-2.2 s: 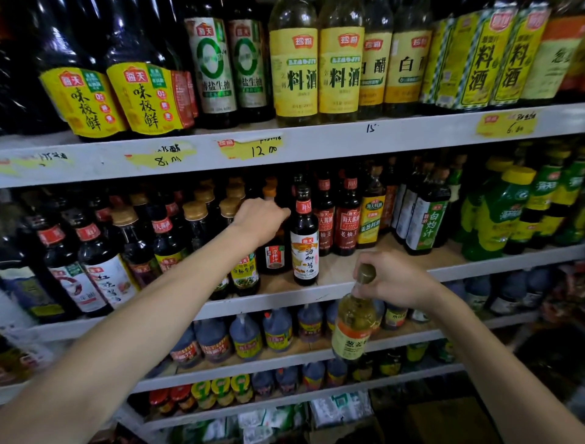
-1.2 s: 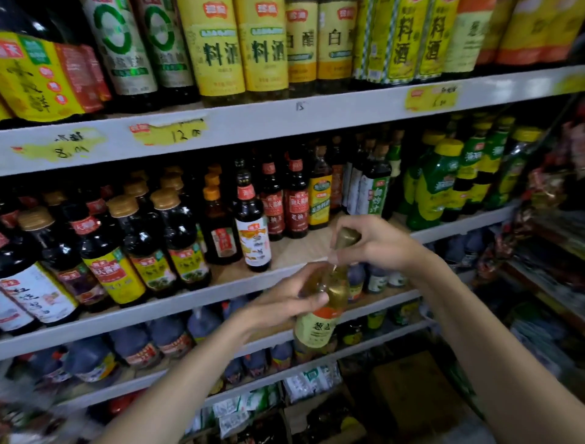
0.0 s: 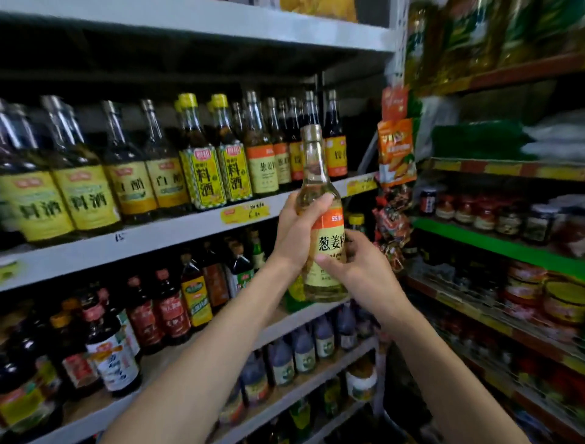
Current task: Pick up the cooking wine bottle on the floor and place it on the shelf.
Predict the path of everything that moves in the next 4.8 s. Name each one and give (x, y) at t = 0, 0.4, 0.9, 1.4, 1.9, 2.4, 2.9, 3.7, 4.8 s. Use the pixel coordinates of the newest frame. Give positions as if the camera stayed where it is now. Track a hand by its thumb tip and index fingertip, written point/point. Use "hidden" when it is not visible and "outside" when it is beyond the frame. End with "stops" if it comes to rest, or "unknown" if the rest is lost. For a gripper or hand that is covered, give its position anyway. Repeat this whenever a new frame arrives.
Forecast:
clear scallion-ginger cooking wine bottle: (323, 229) (320, 150) (294, 142) (285, 151) (284, 160) stops
left hand: (333, 200)/(326, 200) (330, 131)/(319, 125) (304, 105)/(288, 100) (288, 115)/(286, 118) (292, 159)/(281, 148) outside outside outside outside
right hand: (314, 252)/(325, 235) (312, 168)/(323, 158) (288, 161)/(300, 146) (279, 168)/(297, 159) (303, 197)/(305, 184) (242, 430)/(236, 427) outside outside outside

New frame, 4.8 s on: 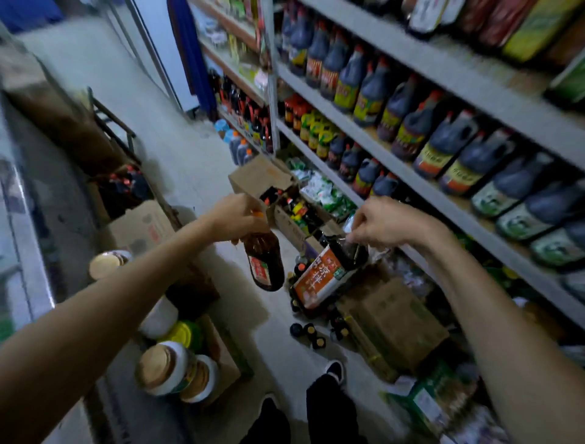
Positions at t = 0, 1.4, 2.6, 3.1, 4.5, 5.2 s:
small dark bottle with orange cap: (263, 256) outside outside outside outside outside
square sauce bottle with orange label: (324, 273) (556, 23) outside outside stops
left hand: (268, 224)/(260, 227) outside outside outside outside (348, 100)/(344, 108)
right hand: (343, 239)/(364, 246) outside outside outside (432, 14)/(432, 13) (391, 103)/(387, 102)

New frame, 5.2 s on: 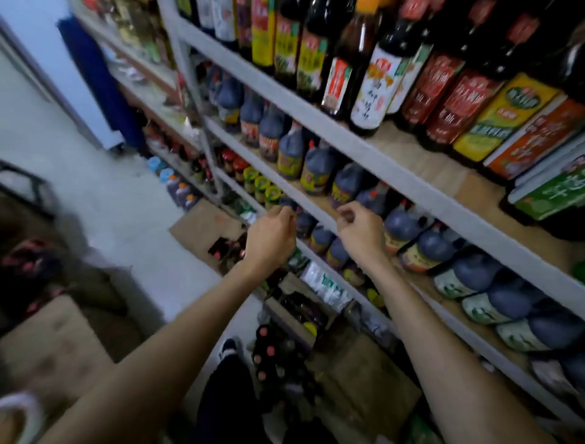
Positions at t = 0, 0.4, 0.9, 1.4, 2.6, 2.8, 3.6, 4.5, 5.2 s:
amber cooking wine bottle with yellow-green label: hidden hidden (257, 369) (256, 366) (223, 407) (280, 386) (562, 121) (522, 109) hidden
amber cooking wine bottle with yellow-green label: hidden hidden (263, 383) (263, 389) outside outside outside outside (549, 109)
left hand: (291, 216)/(287, 222) (271, 361)/(271, 355) (252, 373)/(259, 359) (253, 362)/(256, 357) (237, 339)/(199, 329) (330, 287)/(289, 290) outside outside (463, 140)/(471, 123)
right hand: (343, 216)/(338, 212) (312, 369)/(307, 366) (267, 389)/(266, 381) (261, 377)/(260, 374) (389, 411)/(380, 406) (474, 393)/(469, 378) outside outside (558, 74)/(553, 41)

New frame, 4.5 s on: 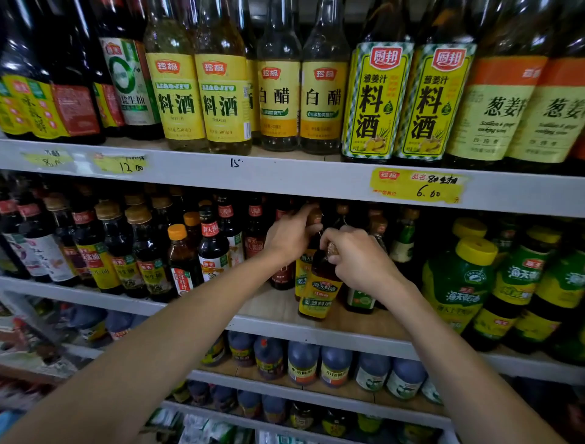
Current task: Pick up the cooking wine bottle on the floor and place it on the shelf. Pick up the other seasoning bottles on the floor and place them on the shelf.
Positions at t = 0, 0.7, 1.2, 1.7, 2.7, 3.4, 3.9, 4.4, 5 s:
amber cooking wine bottle with yellow-green label: (321, 284) (309, 279) stops
dark soy sauce bottle with red label and black cap: outside outside outside outside outside outside outside outside (301, 371)
square sauce bottle with orange label: outside outside outside outside outside outside outside outside (389, 320)
left hand: (317, 223)/(316, 201) (289, 291)/(288, 275) (257, 386)/(262, 391) outside outside outside outside outside (299, 311)/(283, 313)
right hand: (335, 255)/(321, 246) (309, 240)/(296, 225) (311, 325)/(311, 308) outside outside outside outside (405, 433)/(383, 415) (410, 273)/(403, 275)

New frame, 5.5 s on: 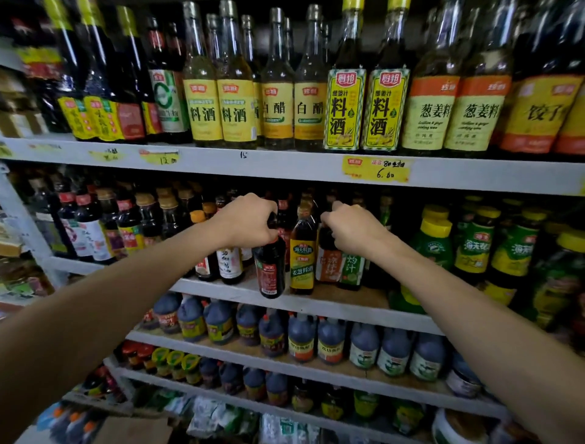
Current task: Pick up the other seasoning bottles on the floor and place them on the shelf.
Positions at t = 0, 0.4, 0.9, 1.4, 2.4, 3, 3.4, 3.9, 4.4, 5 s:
dark soy sauce bottle with red label and black cap: (270, 261) (258, 258) (253, 247) (253, 245) (250, 241) (266, 257) (251, 246) (252, 240) (252, 240) (256, 252)
left hand: (274, 232)/(268, 225) (270, 230)/(271, 220) (262, 223)/(262, 214) (257, 222)/(258, 215) (261, 204)/(245, 216) (222, 204)/(227, 216) (207, 223)/(213, 229) (220, 242)/(223, 243) (216, 260)/(220, 260) (219, 360)/(221, 365)
right hand: (342, 228)/(331, 226) (337, 219)/(323, 216) (332, 214)/(321, 211) (337, 218)/(324, 201) (244, 258)/(266, 238) (251, 269)/(280, 254) (242, 257)/(266, 240) (245, 250)/(266, 234) (244, 248)/(268, 240) (251, 341)/(251, 325)

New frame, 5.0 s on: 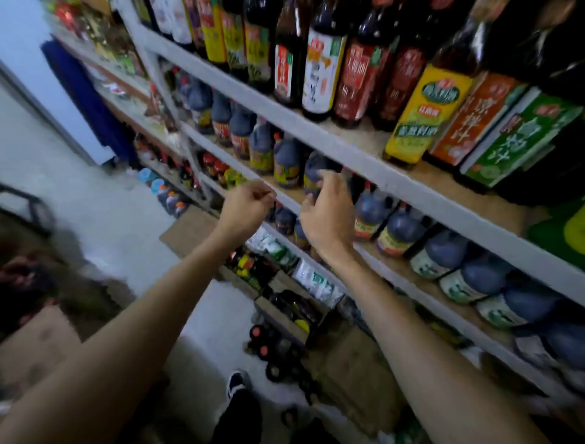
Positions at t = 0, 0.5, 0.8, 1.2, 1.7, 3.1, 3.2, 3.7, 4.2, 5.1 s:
square sauce bottle with orange label: (291, 417) (291, 417) (291, 417) (284, 422) (289, 422) (286, 396) (285, 396) (283, 400) (281, 401) (278, 402)
square dark sauce bottle with gold cap and green label: hidden (311, 397) (311, 397) (311, 397) hidden (306, 403) (307, 403) (310, 405) (309, 407) (311, 416)
left hand: (270, 196)/(270, 201) (281, 338)/(279, 338) (281, 374)/(277, 366) (276, 376)/(277, 363) (278, 374)/(274, 366) (293, 395)/(292, 382) (291, 394)/(291, 383) (289, 397)/(288, 388) stops
right hand: (312, 191)/(317, 174) (297, 358)/(296, 358) (286, 416)/(287, 409) (288, 419)/(288, 413) (290, 408)/(298, 412) (303, 395)/(314, 389) (306, 393)/(315, 397) (314, 402)/(313, 396) (305, 404)/(316, 395) (304, 417)/(315, 405)

